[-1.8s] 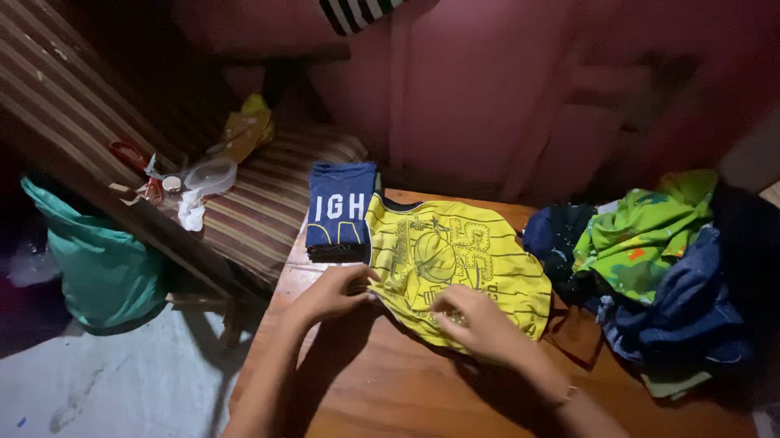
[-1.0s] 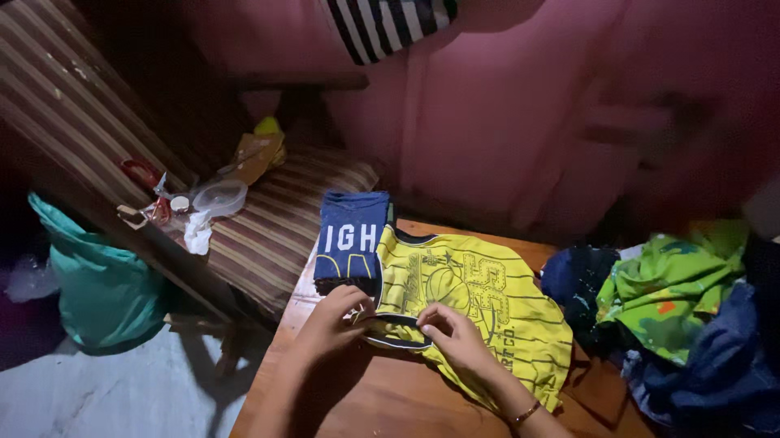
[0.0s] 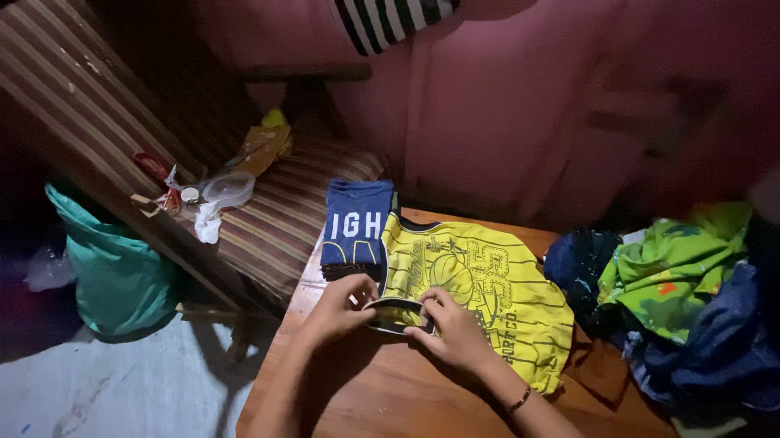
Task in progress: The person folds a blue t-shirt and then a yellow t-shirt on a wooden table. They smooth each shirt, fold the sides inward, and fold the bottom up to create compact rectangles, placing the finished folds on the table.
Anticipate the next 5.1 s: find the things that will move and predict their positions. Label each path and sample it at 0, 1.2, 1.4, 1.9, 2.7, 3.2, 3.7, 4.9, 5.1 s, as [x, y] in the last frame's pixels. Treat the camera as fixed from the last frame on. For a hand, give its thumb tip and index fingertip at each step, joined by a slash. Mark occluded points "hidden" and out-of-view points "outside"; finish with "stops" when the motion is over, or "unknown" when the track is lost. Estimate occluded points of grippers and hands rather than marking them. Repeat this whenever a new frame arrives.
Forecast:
yellow striped sleeveless shirt: [473, 292] [474, 291] [476, 289] [479, 291] [467, 318] [459, 347] [458, 349] [449, 365] [450, 369]
left hand: [374, 314]/[370, 297] [362, 314]/[368, 303] [360, 313]/[367, 305] [385, 329]/[400, 302] [363, 388]/[372, 375] [375, 325]/[355, 332] [344, 321]/[331, 321] [361, 275]/[353, 278] [355, 275]/[351, 275]
right hand: [409, 333]/[428, 322] [425, 330]/[431, 323] [436, 325]/[437, 315] [435, 322]/[436, 310] [426, 405]/[417, 385] [422, 346]/[424, 326] [431, 349]/[441, 307] [419, 280]/[418, 271] [403, 292]/[398, 284]

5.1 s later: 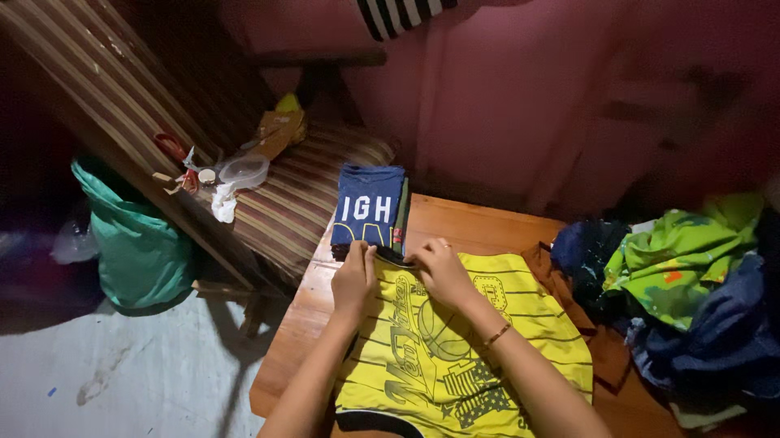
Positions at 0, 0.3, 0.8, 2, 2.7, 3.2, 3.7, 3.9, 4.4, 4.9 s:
yellow striped sleeveless shirt: [461, 343] [461, 337] [460, 334] [462, 333] [447, 329] [444, 335] [446, 336] [444, 336] [436, 336] [442, 332]
left hand: [372, 250]/[367, 250] [366, 250]/[363, 250] [361, 250]/[359, 250] [359, 248]/[356, 247] [349, 243]/[341, 244] [382, 248]/[376, 239] [494, 279]/[488, 270] [491, 290]/[485, 273] [483, 296]/[475, 271] [481, 292]/[471, 265]
right hand: [417, 268]/[412, 261] [415, 265]/[417, 258] [428, 261]/[422, 247] [426, 253]/[424, 246] [404, 248]/[413, 239] [484, 255]/[484, 242] [526, 268]/[533, 260] [507, 273]/[529, 261] [500, 279]/[508, 269] [522, 255]/[529, 253]

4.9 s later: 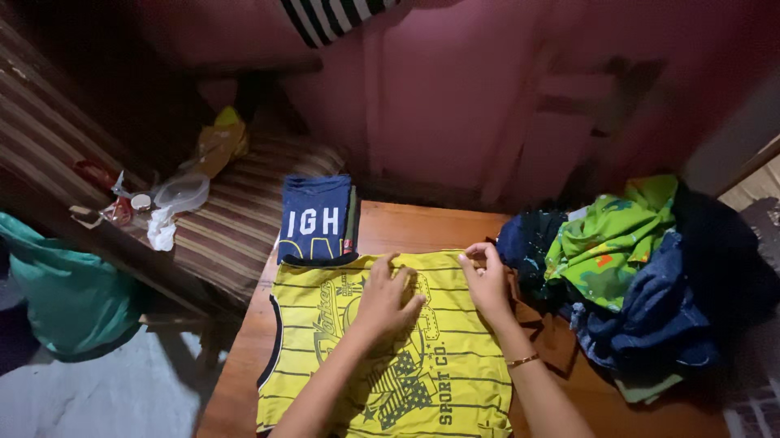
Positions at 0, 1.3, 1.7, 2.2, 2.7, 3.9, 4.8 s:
yellow striped sleeveless shirt: [388, 343] [388, 346] [385, 340] [387, 341] [386, 343] [389, 333] [390, 326]
left hand: [422, 298]/[411, 272] [394, 287]/[389, 260] [405, 301]/[396, 272] [417, 305]/[400, 269] [408, 310]/[396, 275] [409, 361]/[408, 321] [384, 387]/[380, 377]
right hand: [461, 257]/[467, 254] [435, 289]/[442, 253] [417, 291]/[429, 254] [431, 288]/[443, 253] [423, 310]/[433, 273] [477, 348]/[474, 309] [503, 370]/[518, 375]

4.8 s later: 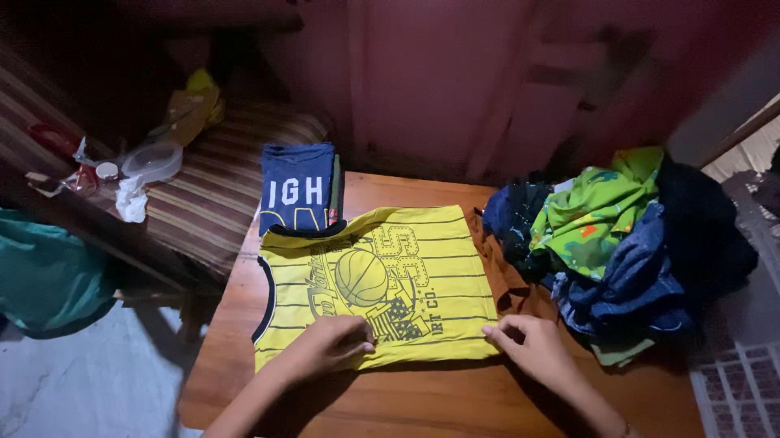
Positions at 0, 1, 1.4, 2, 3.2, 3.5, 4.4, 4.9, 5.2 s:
left hand: [373, 349]/[369, 340] [361, 385]/[357, 373] [363, 399]/[360, 382] [365, 407]/[363, 393] [401, 381]/[404, 347] [402, 385]/[414, 339] [405, 404]/[415, 337] [403, 348]/[397, 302] [371, 351]/[366, 303]
right hand: [487, 332]/[502, 337] [500, 347]/[500, 317] [494, 352]/[490, 312] [500, 389]/[494, 370] [496, 355]/[492, 334] [498, 367]/[501, 326] [504, 371]/[499, 343] [404, 341]/[409, 294] [451, 338]/[467, 288]

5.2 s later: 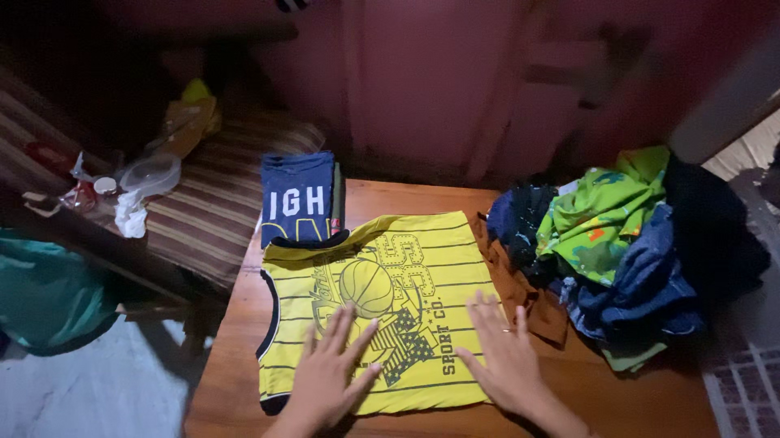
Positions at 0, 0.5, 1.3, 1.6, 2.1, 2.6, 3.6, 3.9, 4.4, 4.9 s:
left hand: [378, 366]/[371, 317] [368, 341]/[358, 300] [293, 358]/[278, 317] [326, 316]/[315, 281] [328, 312]/[313, 279] [373, 316]/[359, 282] [389, 364]/[380, 321] [409, 389]/[405, 333] [369, 420]/[362, 406] [360, 383]/[355, 382]
right hand: [458, 349]/[473, 298] [374, 345]/[372, 298] [364, 351]/[364, 307] [331, 320]/[329, 280] [383, 303]/[391, 261] [415, 306]/[426, 265] [432, 352]/[440, 305] [426, 357]/[426, 310] [478, 418]/[478, 377] [508, 407]/[505, 394]

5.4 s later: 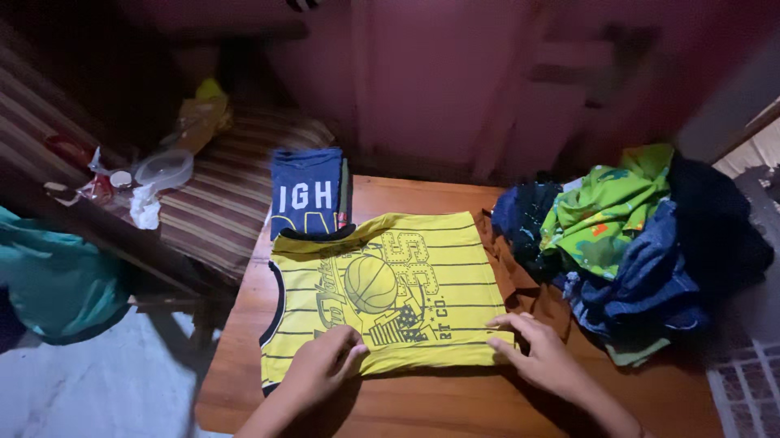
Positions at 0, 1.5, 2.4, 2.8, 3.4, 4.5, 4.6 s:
yellow striped sleeveless shirt: [386, 298] [380, 279] stops
left hand: [365, 351]/[356, 347] [351, 300]/[345, 293] [371, 312]/[367, 296] [385, 322]/[377, 282] [371, 305]/[362, 280] [357, 292]/[350, 281] [356, 300]/[355, 286]
right hand: [495, 342]/[497, 329] [473, 281]/[485, 262] [488, 283]/[496, 274] [471, 287]/[490, 285] [475, 279]/[490, 270] [471, 280]/[482, 259] [466, 284]/[473, 263]

